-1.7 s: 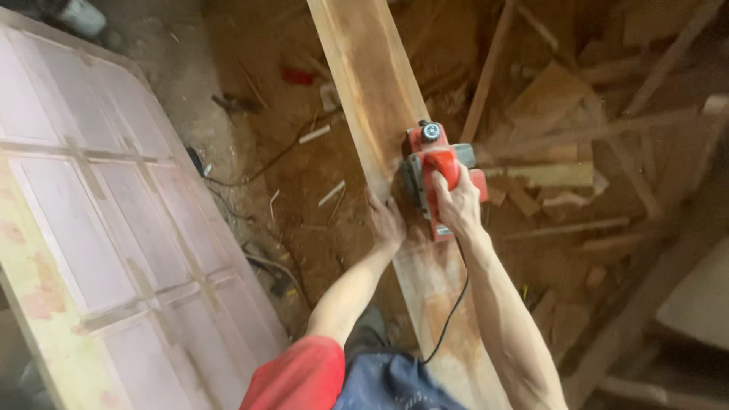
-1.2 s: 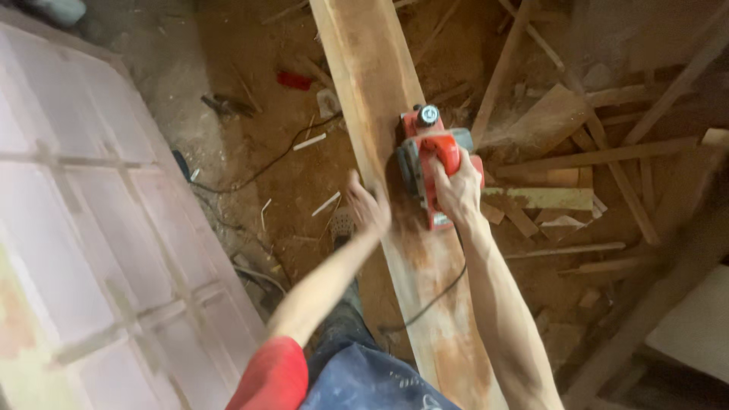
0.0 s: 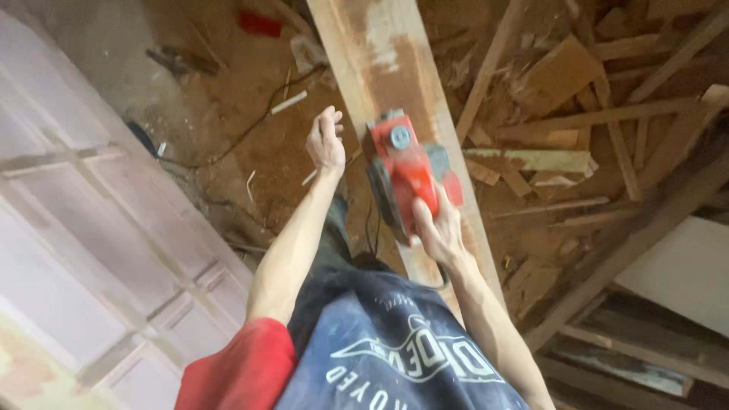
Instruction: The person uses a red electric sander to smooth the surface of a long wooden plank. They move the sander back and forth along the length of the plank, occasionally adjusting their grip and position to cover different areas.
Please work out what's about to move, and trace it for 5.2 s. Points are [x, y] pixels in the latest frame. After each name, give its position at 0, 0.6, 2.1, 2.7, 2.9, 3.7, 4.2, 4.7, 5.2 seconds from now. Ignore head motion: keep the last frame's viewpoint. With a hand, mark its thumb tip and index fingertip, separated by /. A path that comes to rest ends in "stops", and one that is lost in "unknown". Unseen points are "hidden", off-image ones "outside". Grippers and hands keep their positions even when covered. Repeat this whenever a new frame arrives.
red electric sander (planer): [410, 180] [340, 9] [345, 14] [451, 233] [414, 89] [484, 288] [481, 264] outside [436, 223]
left hand: [326, 112]/[332, 107] [287, 85]/[293, 80] [279, 98]/[281, 94] [356, 106]/[348, 92] [352, 111]/[347, 96] [504, 259]/[502, 241] [504, 245]/[492, 238] [347, 77]/[343, 75] [346, 115]/[344, 115]
right hand: [418, 196]/[422, 174] outside [330, 25]/outside [441, 259]/[464, 230] [403, 106]/[425, 74] [468, 315]/[495, 285] [477, 290]/[500, 261] outside [433, 250]/[451, 216]

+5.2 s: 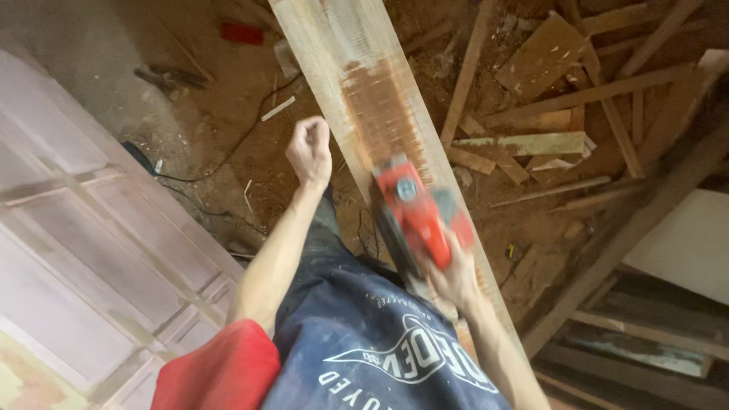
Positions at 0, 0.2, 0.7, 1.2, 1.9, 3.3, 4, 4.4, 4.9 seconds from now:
red electric sander (planer): [419, 222] [419, 227] outside outside outside outside outside outside outside
left hand: [323, 121]/[322, 120] [314, 139]/[315, 139] [241, 38]/[248, 46] [197, 39]/[208, 47] outside outside outside outside outside
right hand: [420, 249]/[435, 213] [419, 257]/[436, 223] outside outside outside [243, 37]/[248, 28] outside outside outside

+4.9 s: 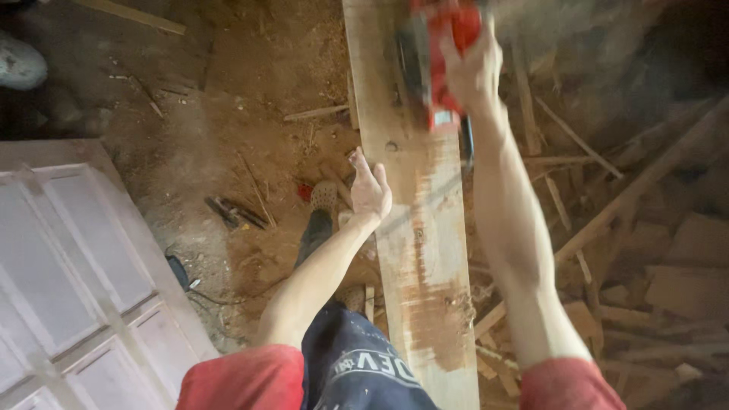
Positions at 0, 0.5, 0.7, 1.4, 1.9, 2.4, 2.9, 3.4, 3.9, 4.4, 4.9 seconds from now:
red electric sander (planer): [444, 55] [442, 266] [438, 295] [397, 143] [380, 202] [399, 78] [437, 284] outside outside [374, 67] outside
left hand: [381, 167]/[355, 148] [362, 163]/[358, 152] [364, 165]/[360, 153] [310, 185]/[326, 181] [309, 213]/[320, 213] [300, 185]/[309, 187] [367, 167]/[359, 159] outside outside [308, 72]/[309, 80] outside
right hand: [450, 45]/[470, 25] [454, 282]/[458, 253] [449, 322]/[457, 290] [410, 146]/[421, 122] [387, 217]/[403, 187] [404, 62]/[415, 48] [443, 301]/[460, 277] outside outside [374, 82]/[395, 55] outside

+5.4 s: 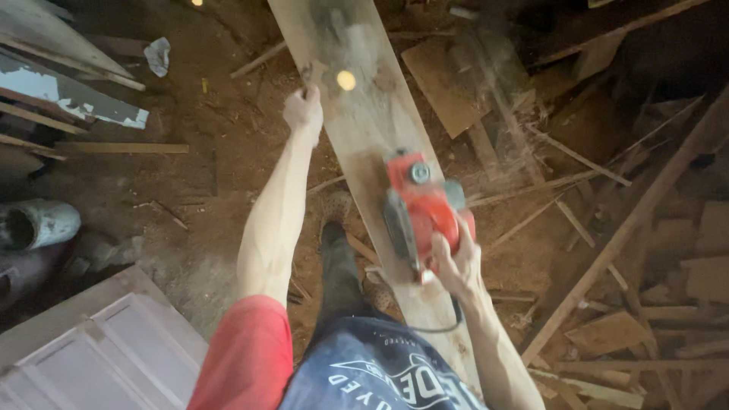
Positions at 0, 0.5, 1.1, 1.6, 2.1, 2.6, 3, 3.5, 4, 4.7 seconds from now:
red electric sander (planer): [427, 216] [426, 197] [380, 65] [461, 266] [364, 34] outside [346, 169] [274, 11] outside [373, 50]
left hand: [315, 86]/[314, 91] [338, 155]/[328, 148] [334, 145]/[316, 134] [333, 134]/[320, 131] [305, 75]/[299, 74] [279, 67]/[299, 80] [258, 106]/[289, 112] [254, 122]/[281, 124] [284, 83]/[287, 84] [319, 53]/[289, 36]
right hand: [436, 233]/[446, 208] [437, 209]/[440, 186] [379, 45]/[383, 22] [469, 289]/[478, 260] [376, 27]/[386, 14] outside [359, 197]/[367, 167] [273, 14]/outside [317, 7]/outside [377, 61]/[396, 36]

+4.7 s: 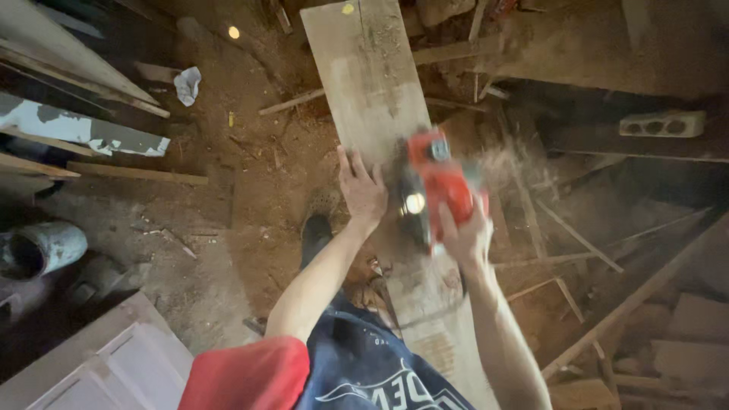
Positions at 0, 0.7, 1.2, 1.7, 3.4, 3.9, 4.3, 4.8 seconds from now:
red electric sander (planer): [439, 191] [394, 82] [421, 260] [425, 177] hidden outside outside outside
left hand: [378, 165]/[352, 146] [356, 170]/[349, 153] [349, 184]/[343, 177] [365, 213]/[348, 189] outside/[357, 400] outside outside outside
right hand: [442, 204]/[463, 184] [397, 71]/[415, 49] [420, 285]/[440, 256] [433, 179]/[441, 173] unknown

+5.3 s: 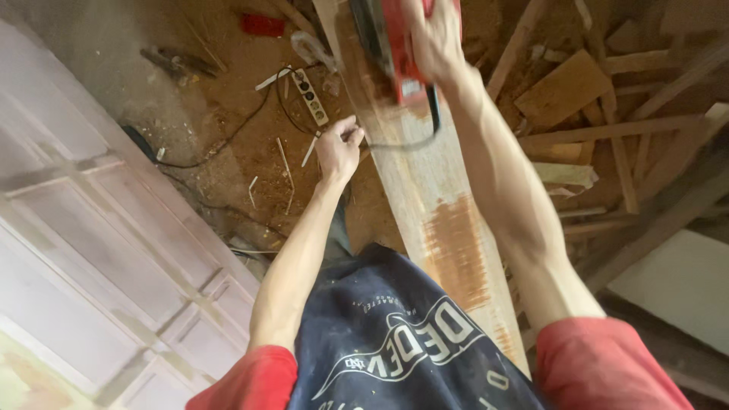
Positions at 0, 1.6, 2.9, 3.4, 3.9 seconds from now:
red electric sander (planer): [399, 40] hidden hidden outside outside
left hand: [360, 132]/[353, 118] [392, 190]/[369, 170] [445, 349]/[434, 322] [464, 396]/[454, 361] [461, 395]/[448, 365]

